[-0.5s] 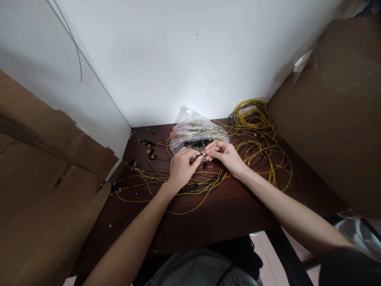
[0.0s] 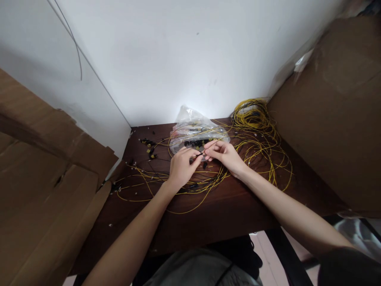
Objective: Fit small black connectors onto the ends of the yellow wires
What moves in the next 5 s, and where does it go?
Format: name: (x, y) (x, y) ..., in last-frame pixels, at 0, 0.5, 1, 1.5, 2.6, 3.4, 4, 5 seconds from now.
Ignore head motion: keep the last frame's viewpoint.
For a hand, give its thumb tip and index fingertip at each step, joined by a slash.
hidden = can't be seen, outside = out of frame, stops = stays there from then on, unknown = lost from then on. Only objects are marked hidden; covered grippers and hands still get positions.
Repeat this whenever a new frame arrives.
left hand: (201, 156)/(202, 157) (201, 155)/(199, 156) (203, 157)/(201, 159) (204, 157)/(203, 151) (206, 156)/(205, 161) (205, 158)/(202, 168) stops

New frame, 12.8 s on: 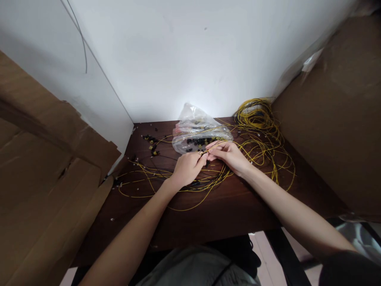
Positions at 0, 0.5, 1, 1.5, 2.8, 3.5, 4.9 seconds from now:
thin yellow wire: (210, 149) (210, 149) (212, 146) (212, 146) (234, 139) (198, 146) (200, 149)
left hand: (207, 155)/(204, 166) (207, 156)/(204, 166) (206, 156)/(204, 166) (206, 156)/(203, 167) (198, 149)/(200, 163) stops
right hand: (208, 151)/(207, 151) (209, 150)/(208, 150) (210, 148)/(209, 146) (210, 148)/(208, 146) (344, 120)/(310, 125) (202, 151)/(195, 149) (203, 151)/(198, 152)

